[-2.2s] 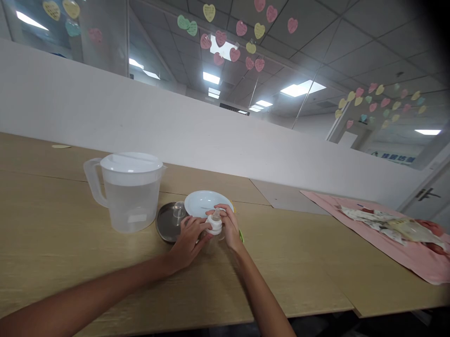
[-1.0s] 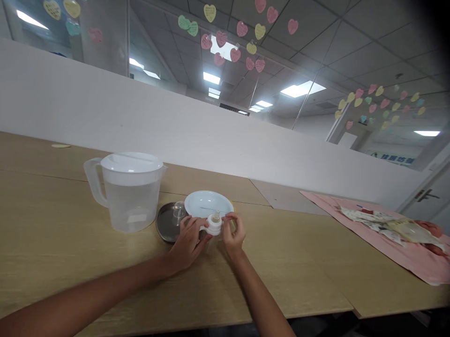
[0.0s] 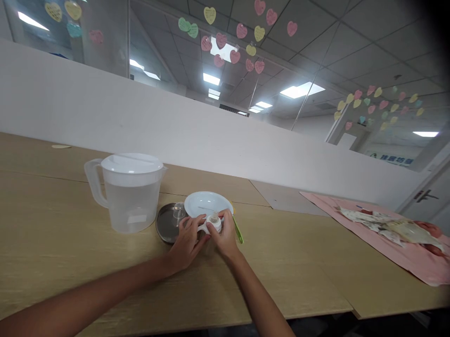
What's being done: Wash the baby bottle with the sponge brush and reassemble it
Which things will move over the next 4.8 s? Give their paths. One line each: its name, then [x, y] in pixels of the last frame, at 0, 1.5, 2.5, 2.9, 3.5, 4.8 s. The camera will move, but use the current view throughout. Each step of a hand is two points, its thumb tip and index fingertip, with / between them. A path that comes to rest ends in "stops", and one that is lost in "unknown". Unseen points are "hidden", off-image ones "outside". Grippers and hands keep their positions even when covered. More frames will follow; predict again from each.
clear dome bottle cap: [178, 213] [177, 201] [214, 217] stops
left hand: [206, 235]/[207, 220] [182, 205]/[176, 194] [210, 223]/[213, 210] stops

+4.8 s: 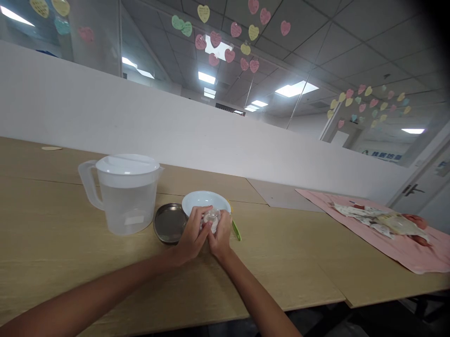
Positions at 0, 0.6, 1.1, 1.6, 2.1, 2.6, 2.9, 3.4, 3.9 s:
clear dome bottle cap: [213, 218] [212, 218] [212, 216] [215, 220] [223, 215] [223, 210] [218, 210] hidden hidden
left hand: [209, 221]/[212, 210] [209, 231]/[204, 207] [209, 238]/[202, 210] [207, 238]/[207, 215] [209, 239]/[208, 215] [205, 238]/[206, 214] stops
right hand: [209, 224]/[213, 219] [209, 224]/[215, 217] [224, 221]/[225, 210] [212, 224]/[218, 209] [219, 224]/[230, 208] [221, 214]/[224, 200] [222, 220]/[217, 205] [217, 216]/[209, 213] [205, 226]/[210, 216]

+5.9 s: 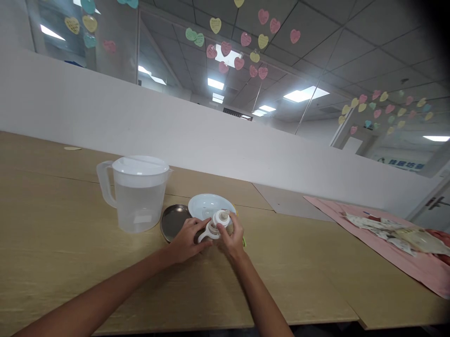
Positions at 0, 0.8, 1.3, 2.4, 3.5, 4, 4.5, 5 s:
white collar with nipple and straw: [221, 218] [217, 220] [227, 212] [236, 208] [233, 212] [234, 215] [227, 213] [227, 217]
right hand: [219, 225]/[222, 213] [215, 232]/[215, 213] [227, 221]/[228, 205] [231, 212]/[239, 203] [230, 214]/[234, 209] [235, 216]/[232, 208] [223, 221]/[216, 215] [224, 217]/[229, 210]

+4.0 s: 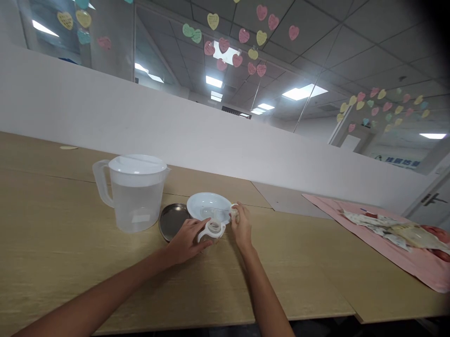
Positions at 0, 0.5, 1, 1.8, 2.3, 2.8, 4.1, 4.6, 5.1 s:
translucent pitcher with white lid: [137, 192] [137, 192] [137, 192] [137, 192] hidden hidden [164, 195] stops
left hand: [211, 240]/[212, 220] [211, 241]/[213, 221] [211, 241]/[213, 221] [203, 233]/[205, 210] unknown
right hand: [234, 214]/[231, 206] [222, 220]/[215, 214] [223, 216]/[228, 208] [228, 214]/[223, 216] [224, 218]/[221, 228] [223, 219]/[221, 230] stops

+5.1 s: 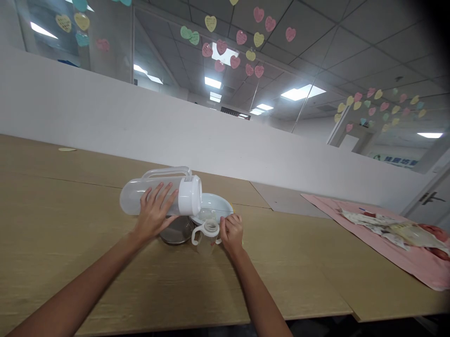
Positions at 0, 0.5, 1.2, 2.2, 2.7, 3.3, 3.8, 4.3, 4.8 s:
translucent pitcher with white lid: [162, 196] [161, 191] [180, 201] [163, 186] [152, 188] [138, 190] stops
yellow sponge brush with green handle: hidden hidden hidden hidden hidden [235, 217] [235, 217] [234, 219] [245, 205]
left hand: [178, 211]/[178, 191] [178, 207]/[162, 182] [180, 225]/[172, 202] [174, 207]/[142, 182] unknown
right hand: [223, 219]/[222, 230] [223, 219]/[222, 230] [223, 218]/[221, 229] [223, 218]/[222, 229] [223, 219]/[223, 230] [242, 213]/[236, 215] [240, 220]/[239, 220] [237, 225]/[235, 226] [246, 218]/[244, 215]

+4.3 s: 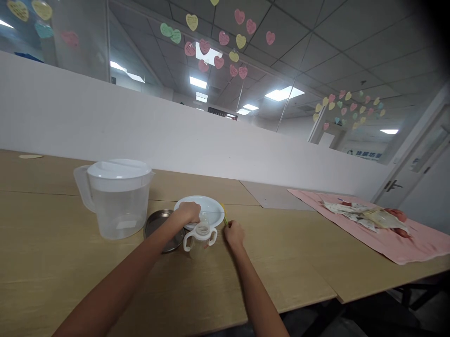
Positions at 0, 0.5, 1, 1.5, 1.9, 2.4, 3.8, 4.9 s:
white collar with nipple and straw: hidden hidden [206, 188] [205, 182] [209, 188] [208, 187] [162, 214] hidden
yellow sponge brush with green handle: [226, 220] [236, 205] [222, 204] [228, 202] [225, 204] [224, 204] [223, 205] [218, 206]
left hand: [198, 221]/[196, 217] [201, 208]/[199, 212] [208, 189]/[208, 188] [202, 188]/[204, 173] [209, 192]/[214, 182] [209, 188]/[214, 178] [171, 214]/[171, 211] [203, 194]/[207, 185]
right hand: [229, 226]/[227, 227] [238, 218]/[236, 215] [228, 217]/[226, 213] [232, 216]/[231, 211] [230, 217]/[228, 214] [229, 218]/[227, 214] [229, 217]/[227, 213] [226, 219]/[223, 215]

